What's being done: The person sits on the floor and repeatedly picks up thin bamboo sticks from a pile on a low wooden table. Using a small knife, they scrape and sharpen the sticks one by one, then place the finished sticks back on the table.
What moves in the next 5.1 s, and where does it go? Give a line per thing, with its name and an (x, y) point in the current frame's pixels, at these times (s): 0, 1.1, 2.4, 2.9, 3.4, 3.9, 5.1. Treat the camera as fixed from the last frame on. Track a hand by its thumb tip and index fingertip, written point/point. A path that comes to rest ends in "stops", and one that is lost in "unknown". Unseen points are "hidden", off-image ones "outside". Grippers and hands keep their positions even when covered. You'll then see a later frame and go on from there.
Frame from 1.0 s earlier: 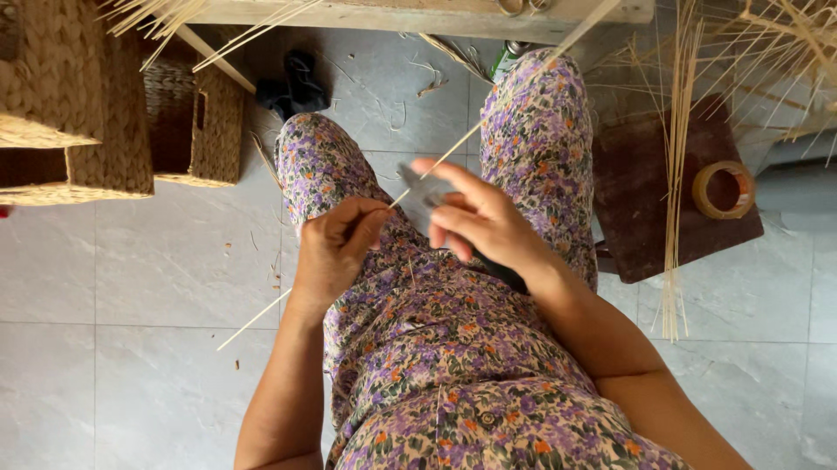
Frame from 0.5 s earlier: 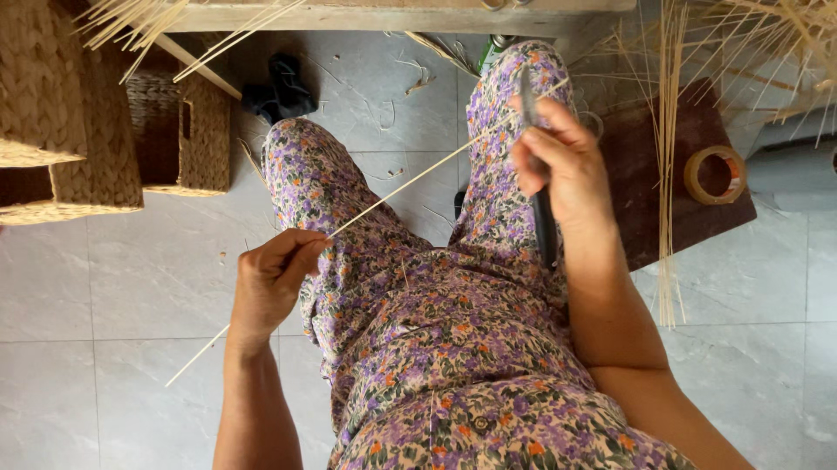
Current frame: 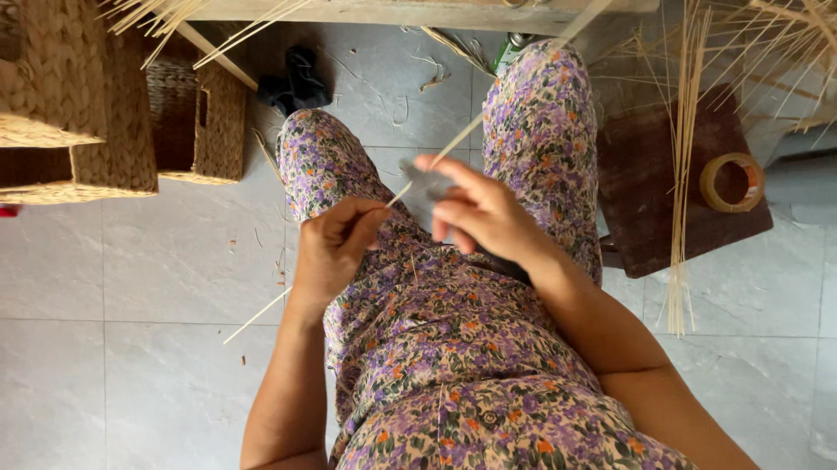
small black-handled knife: (460, 228) (454, 230) (479, 208) (595, 155) (453, 229) (565, 168) (568, 160)
thin bamboo stick: (418, 178) (414, 182) (419, 178) (348, 210) (412, 190) (374, 206) (422, 184)
left hand: (375, 215)/(382, 212) (377, 214)/(381, 211) (371, 219)/(380, 225) (324, 232)/(333, 233) (385, 215)/(388, 213) (329, 232)/(332, 230) (342, 228)/(346, 226)
right hand: (446, 204)/(429, 161) (435, 208)/(417, 169) (458, 179)/(437, 158) (602, 109)/(601, 78) (430, 202)/(409, 176) (564, 125)/(558, 97) (567, 123)/(560, 94)

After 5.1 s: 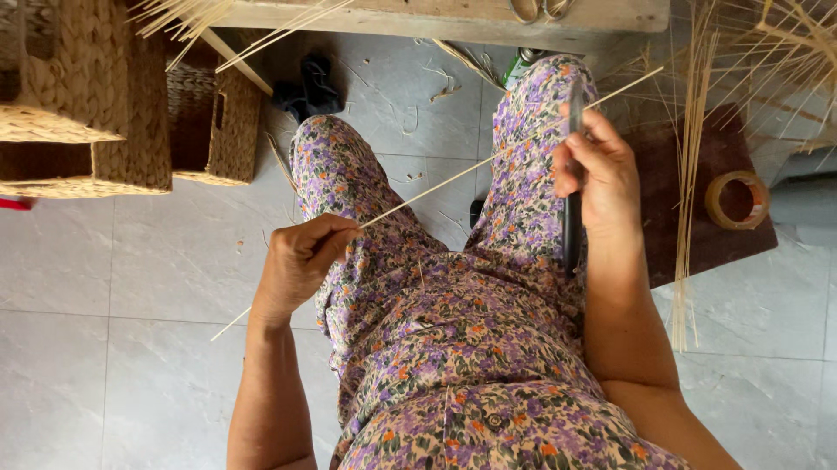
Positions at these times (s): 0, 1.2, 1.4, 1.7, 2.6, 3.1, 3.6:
small black-handled knife: (574, 174) (579, 176) (594, 159) (522, 154) (490, 166) (488, 166) (482, 174)
thin bamboo stick: (429, 192) (392, 195) (318, 161) (304, 95) outside hidden hidden
small bunch of thin bamboo sticks: (282, 29) (282, 29) (282, 29) (282, 29) (282, 29) outside outside
left hand: (349, 232)/(353, 230) (306, 236)/(312, 236) (283, 211)/(289, 207) (283, 111)/(285, 104) (375, 12)/(370, 5) outside outside
right hand: (573, 137)/(568, 109) (582, 132)/(578, 101) (601, 116)/(599, 85) (516, 117)/(503, 96) (472, 134)/(456, 123) (468, 132)/(453, 119) (459, 140)/(442, 127)

